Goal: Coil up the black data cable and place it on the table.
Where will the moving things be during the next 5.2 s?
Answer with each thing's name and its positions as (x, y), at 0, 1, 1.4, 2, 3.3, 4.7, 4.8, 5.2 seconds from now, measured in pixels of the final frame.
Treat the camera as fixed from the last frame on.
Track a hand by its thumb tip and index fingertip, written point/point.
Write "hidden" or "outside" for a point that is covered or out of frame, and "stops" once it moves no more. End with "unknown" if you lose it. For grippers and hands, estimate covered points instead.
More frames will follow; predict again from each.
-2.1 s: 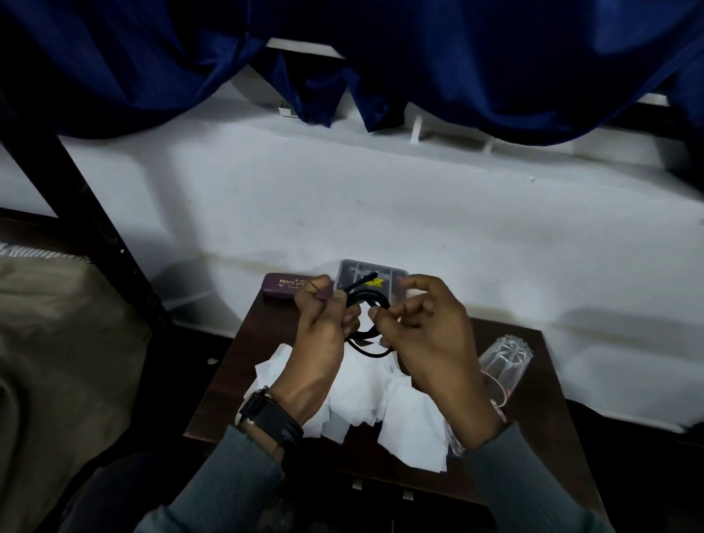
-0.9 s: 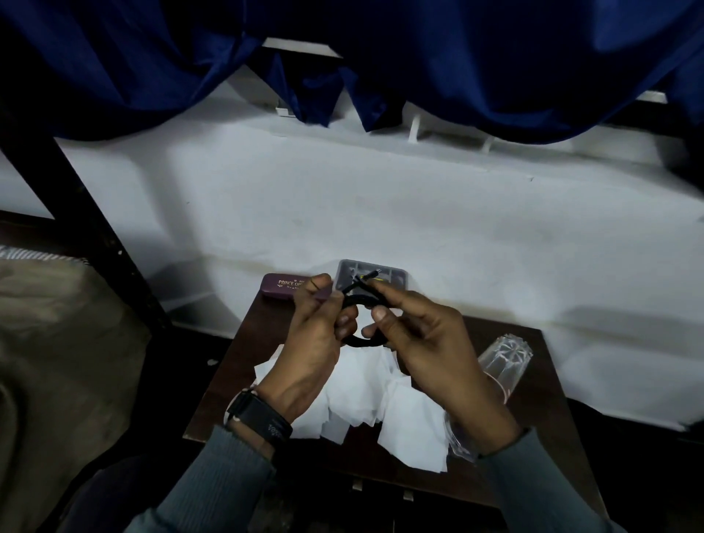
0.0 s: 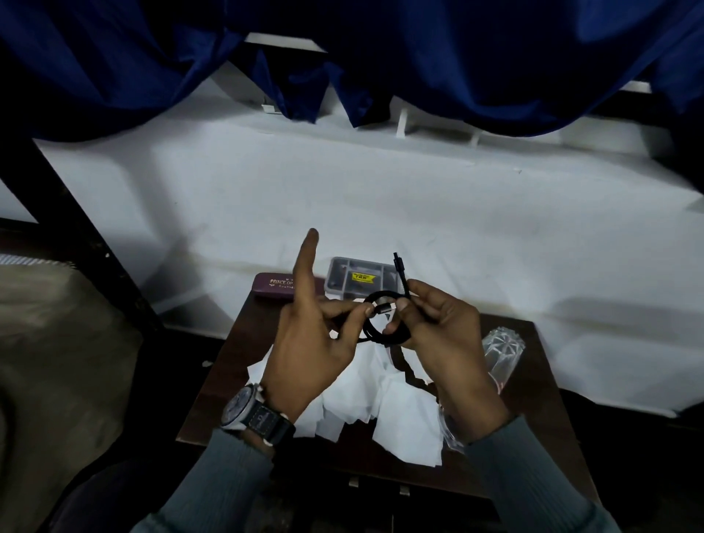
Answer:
black data cable: (385, 316) (364, 324) (361, 333) (365, 344) (390, 339) (411, 329) (407, 332) (408, 337)
left hand: (370, 307)/(309, 232) (341, 293)/(336, 287) (349, 305)/(350, 302) (336, 288)/(357, 302) (374, 298)/(369, 291) (389, 298)/(395, 286) (383, 295)/(389, 287) (387, 294)/(391, 300)
right hand: (398, 303)/(395, 289) (382, 312)/(373, 290) (373, 321)/(361, 296) (376, 332)/(368, 308) (401, 345)/(382, 336) (412, 337)/(403, 321) (402, 343)/(390, 329) (416, 345)/(413, 331)

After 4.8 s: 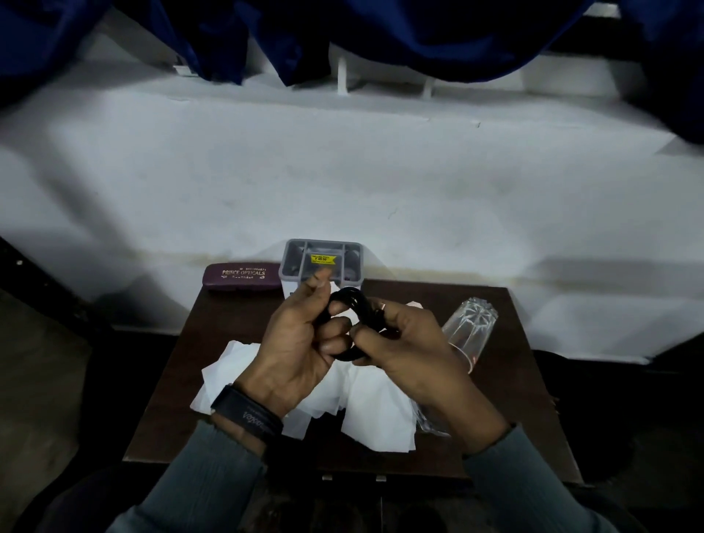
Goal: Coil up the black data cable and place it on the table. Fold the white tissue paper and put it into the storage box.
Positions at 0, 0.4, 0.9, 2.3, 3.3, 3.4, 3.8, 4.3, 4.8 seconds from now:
black data cable: (354, 322) (358, 326) (379, 289) (371, 288) stops
white tissue paper: (395, 326) (395, 326) (395, 326) (395, 326) (378, 337) (363, 326) (266, 326) (249, 340) (221, 348)
left hand: (332, 280)/(338, 270) (338, 278)/(345, 283) (316, 290)/(313, 284) (277, 284)/(278, 282) (291, 298)/(296, 302) (293, 296)/(296, 299) (310, 298)/(327, 286) (281, 332)/(279, 313) (250, 331)/(238, 319)
right hand: (357, 332)/(342, 317) (373, 331)/(371, 316) (390, 288)/(398, 285) (438, 255)/(441, 261) (395, 318)/(402, 312) (384, 312)/(386, 301) (343, 295)/(338, 275) (317, 316)/(323, 298) (327, 292)/(329, 277)

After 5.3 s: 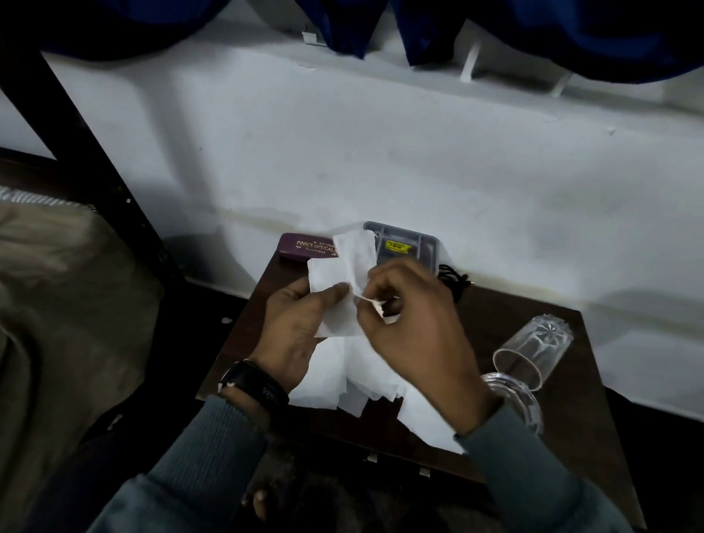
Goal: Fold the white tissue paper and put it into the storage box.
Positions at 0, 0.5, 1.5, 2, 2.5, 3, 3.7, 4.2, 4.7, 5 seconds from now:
white tissue paper: (332, 295) (333, 289) (286, 269) (294, 266) (300, 278) (344, 283) (364, 298) stops
white tissue paper: (321, 376) (321, 376) (310, 356) (368, 317) (366, 299) (346, 278) hidden hidden hidden hidden
left hand: (345, 291)/(347, 280) (328, 253)/(353, 259) (279, 257)/(284, 256) (279, 254)/(283, 254) (301, 271)/(306, 264) (343, 275)/(348, 264) (356, 299)/(360, 267) (352, 285)/(355, 268) (353, 289)/(353, 276) (351, 289)/(352, 277)
right hand: (363, 303)/(368, 300) (345, 312)/(341, 306) (325, 339)/(333, 331) (387, 306)/(383, 294) (385, 281)/(383, 252) (363, 270)/(377, 233) (377, 301)/(376, 277) (357, 362)/(400, 254) (359, 369)/(385, 271) (382, 339)/(373, 301)

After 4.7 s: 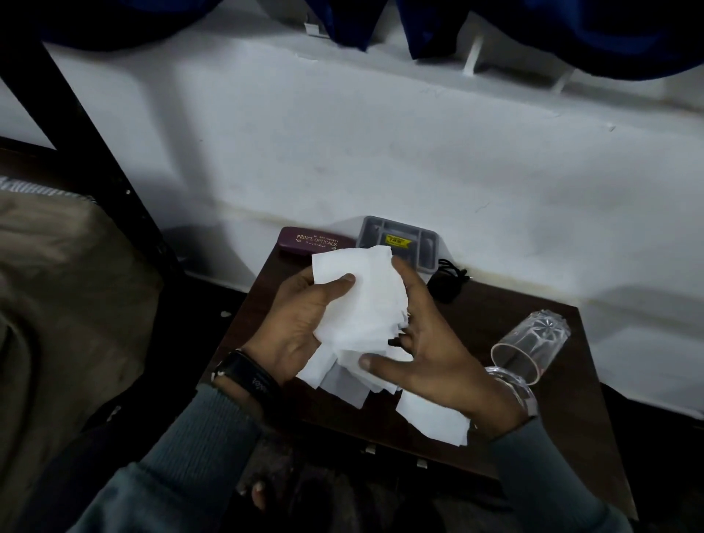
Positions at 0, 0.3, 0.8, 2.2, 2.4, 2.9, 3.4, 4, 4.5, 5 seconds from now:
white tissue paper: (360, 297) (362, 294) (374, 319) (379, 315) (386, 319) (375, 313) (381, 308) (452, 240) (446, 237) (432, 246)
left hand: (353, 282)/(354, 269) (351, 282)/(352, 270) (365, 301)/(366, 274) (367, 313)/(358, 271) (342, 306)/(353, 268) (364, 297)/(352, 271) (369, 292)/(359, 264) (351, 276)/(338, 259) (348, 271)/(335, 255) (352, 270)/(338, 256)
right hand: (359, 361)/(385, 265) (382, 332)/(373, 294) (387, 312)/(386, 290) (391, 314)/(389, 297) (409, 322)/(402, 303) (413, 308)/(419, 262) (394, 305)/(389, 296) (463, 230)/(466, 222) (469, 236)/(481, 237) (435, 244)/(437, 243)

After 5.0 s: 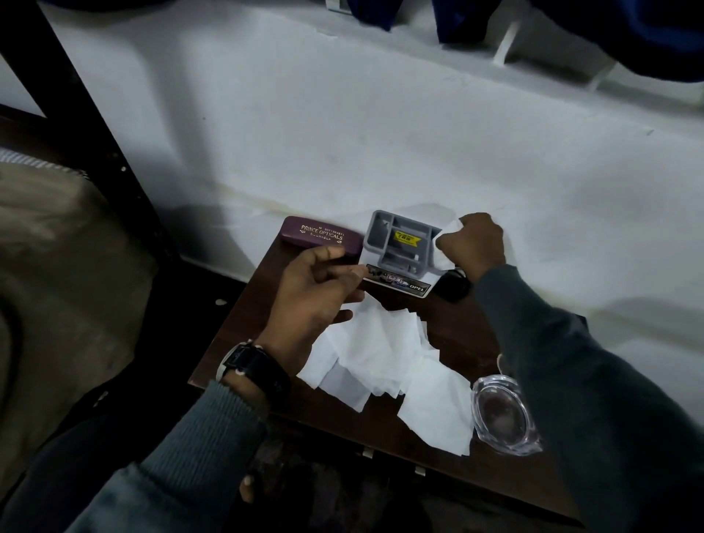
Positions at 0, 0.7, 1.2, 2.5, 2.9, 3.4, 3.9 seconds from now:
white tissue paper: (438, 406) (438, 406) (438, 406) (414, 328) (367, 286) (326, 263) (340, 272)
left hand: (362, 268)/(348, 252) (361, 267)/(347, 253) (341, 260)/(327, 248) (428, 327)/(408, 302) (363, 272)/(369, 274) (326, 250)/(324, 240) (342, 261)/(341, 249)
right hand: (447, 244)/(450, 244) (447, 229)/(470, 226) (399, 339)/(413, 332) (414, 330)/(412, 290) (408, 284)/(413, 276) (412, 361)/(427, 336) (436, 395)/(428, 359)

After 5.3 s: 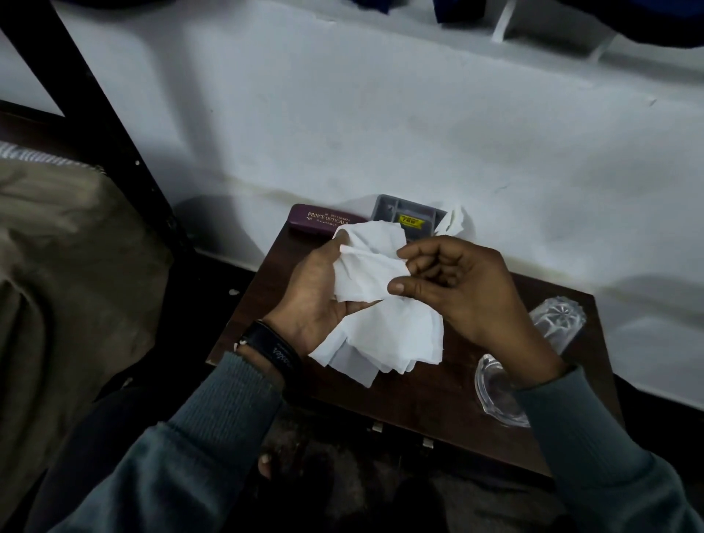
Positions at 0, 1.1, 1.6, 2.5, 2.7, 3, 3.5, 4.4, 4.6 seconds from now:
white tissue paper: (372, 240) (363, 263) (368, 267) (314, 224) (311, 226) (313, 231) (322, 241) (298, 224) (304, 226)
white tissue paper: (370, 275) (397, 214) (376, 236) hidden hidden hidden hidden hidden hidden
white tissue paper: (380, 333) (380, 333) (380, 333) (380, 333) (357, 311) (357, 308) (406, 245) hidden hidden
left hand: (349, 231)/(365, 242) (320, 214)/(386, 228) (313, 209)/(387, 222) (331, 222)/(322, 220) (330, 225)/(322, 222) (332, 231)/(322, 228) (333, 238)/(325, 222) (295, 216)/(297, 212) (301, 218)/(303, 215)
right hand: (393, 288)/(398, 257) (401, 229)/(394, 207) (400, 246)/(399, 230) (343, 331)/(353, 306) (360, 314)/(360, 315) (344, 325)/(352, 317) (425, 236)/(421, 235) (304, 360)/(314, 333) (313, 350)/(315, 341)

